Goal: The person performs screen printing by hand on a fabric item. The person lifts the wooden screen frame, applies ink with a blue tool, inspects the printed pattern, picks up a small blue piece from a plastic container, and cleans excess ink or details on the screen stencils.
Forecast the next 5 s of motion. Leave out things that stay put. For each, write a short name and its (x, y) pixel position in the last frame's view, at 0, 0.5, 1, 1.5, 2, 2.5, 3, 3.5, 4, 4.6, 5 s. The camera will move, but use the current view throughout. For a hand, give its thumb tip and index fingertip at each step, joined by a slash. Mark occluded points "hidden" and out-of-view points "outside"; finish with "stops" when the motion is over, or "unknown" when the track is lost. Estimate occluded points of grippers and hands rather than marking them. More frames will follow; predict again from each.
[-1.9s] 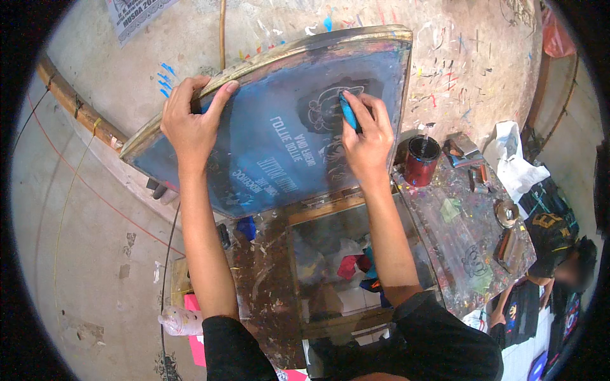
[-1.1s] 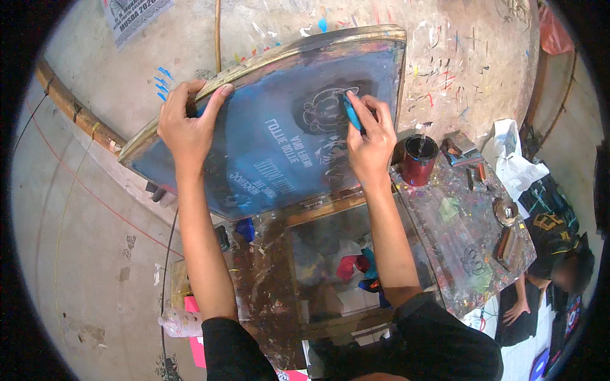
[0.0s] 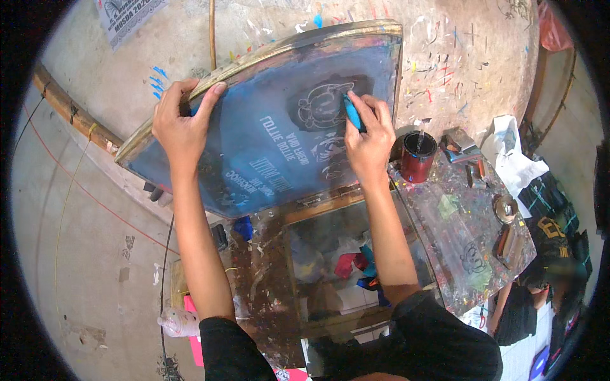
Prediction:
long teal cloth rag: (353, 113) (353, 109) (379, 133) (357, 122) (353, 119) (359, 140) (351, 130) (322, 128) (319, 125) (316, 127) (327, 120)
right hand: (351, 115)/(351, 93) (351, 112)/(352, 91) (374, 129)/(382, 115) (359, 125)/(360, 104) (355, 118)/(358, 102) (362, 140)/(363, 126) (351, 128)/(355, 118) (328, 136)/(325, 126) (325, 133)/(320, 123) (329, 134)/(325, 124) (338, 124)/(338, 114)

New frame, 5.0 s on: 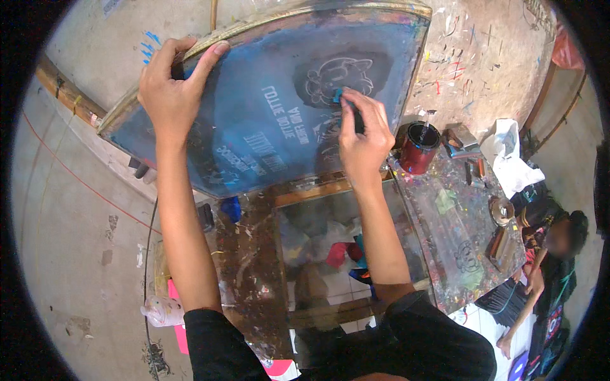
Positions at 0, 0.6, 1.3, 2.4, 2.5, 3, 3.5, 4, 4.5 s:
wooden screen printing frame with blue mesh: (277, 100) (277, 99) (272, 99) (271, 138) stops
long teal cloth rag: (341, 98) (343, 97) (410, 192) (406, 268) stops
small teal cloth rag: (359, 246) (359, 246) (359, 246) (359, 246) (372, 250) (364, 267) (334, 295) (334, 292) (337, 299)
translucent plastic bottle: (165, 311) (165, 311) (165, 311) (165, 311) (165, 311) (168, 308) (204, 319) (257, 316) (282, 329)
left hand: (221, 48)/(191, 48) (221, 46)/(191, 46) (228, 31)/(207, 29) (239, 289)/(209, 293) (194, 306)/(169, 325) (180, 292)/(157, 303) (227, 303)/(193, 304) (283, 316)/(244, 299) (297, 335)/(279, 303)
right hand: (347, 104)/(348, 94) (347, 103)/(349, 92) (417, 175)/(417, 161) (374, 249)/(376, 245) (376, 242)/(374, 241) (370, 258)/(358, 239) (359, 310)/(335, 295) (354, 301)/(335, 293) (346, 304)/(332, 293)

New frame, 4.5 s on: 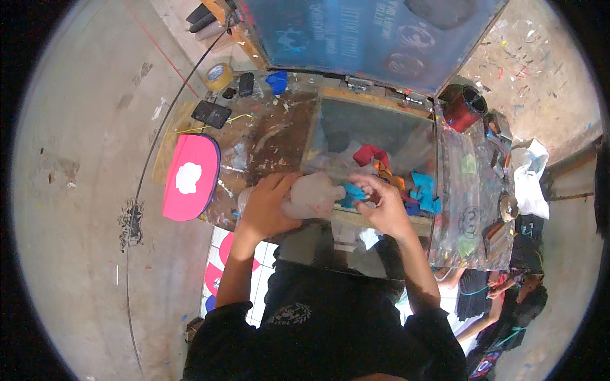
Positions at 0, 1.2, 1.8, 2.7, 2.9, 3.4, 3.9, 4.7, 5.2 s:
wooden screen printing frame with blue mesh: (358, 30) (358, 30) (358, 30) (358, 30) (358, 30) (368, 3) stops
small teal cloth rag: (352, 194) (349, 194) (351, 171) (436, 59) (446, 24) outside outside outside (408, 4)
translucent plastic bottle: (294, 198) (285, 178) (299, 161) (249, 136) stops
left hand: (297, 218)/(297, 175) (282, 192)/(305, 158) (298, 181)/(301, 139) (238, 99)/(190, 64) outside outside stops
right hand: (358, 203)/(351, 186) (356, 203)/(350, 183) (358, 178)/(355, 161) (442, 58)/(448, 53) (449, 26)/(458, 20) (434, 5)/outside (432, 13)/outside (426, 19)/outside (410, 26)/(405, 3)

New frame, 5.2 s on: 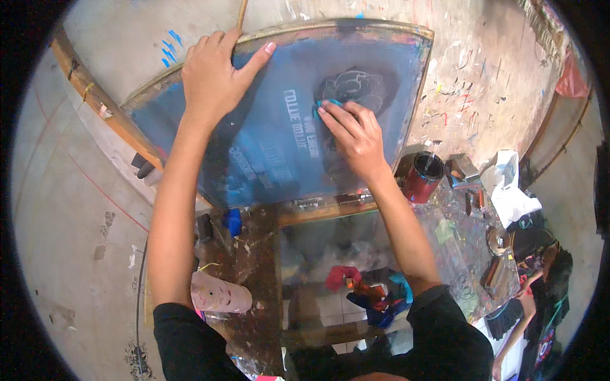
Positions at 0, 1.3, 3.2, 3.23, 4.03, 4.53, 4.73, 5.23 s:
small teal cloth rag: (325, 108) (348, 122) (356, 122) (356, 122) (364, 127) (353, 109) (354, 108) (349, 103)
right hand: (336, 131)/(322, 109) (362, 143)/(352, 118) (361, 143)/(360, 118) (361, 143)/(359, 117) (366, 146)/(366, 120) (360, 132)/(357, 104) stops

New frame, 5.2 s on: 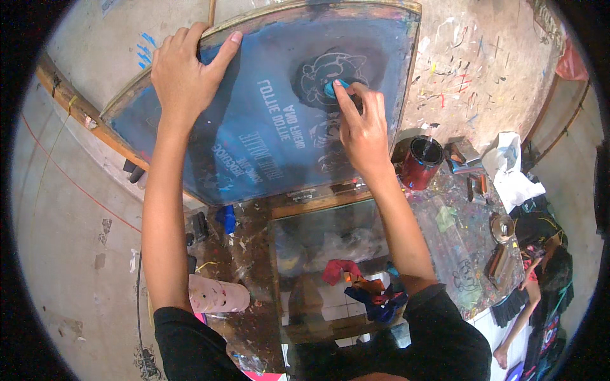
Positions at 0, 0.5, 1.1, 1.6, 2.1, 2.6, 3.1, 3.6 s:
small teal cloth rag: (334, 88) (337, 92) (349, 78) (345, 73) (343, 68) (357, 64) (352, 69) (352, 75)
right hand: (349, 118)/(339, 84) (352, 118)/(340, 84) (356, 99)/(353, 70) (354, 99)/(349, 68) (353, 96)/(349, 68) (363, 88)/(364, 64) (359, 88)/(359, 68) (360, 92)/(364, 73)

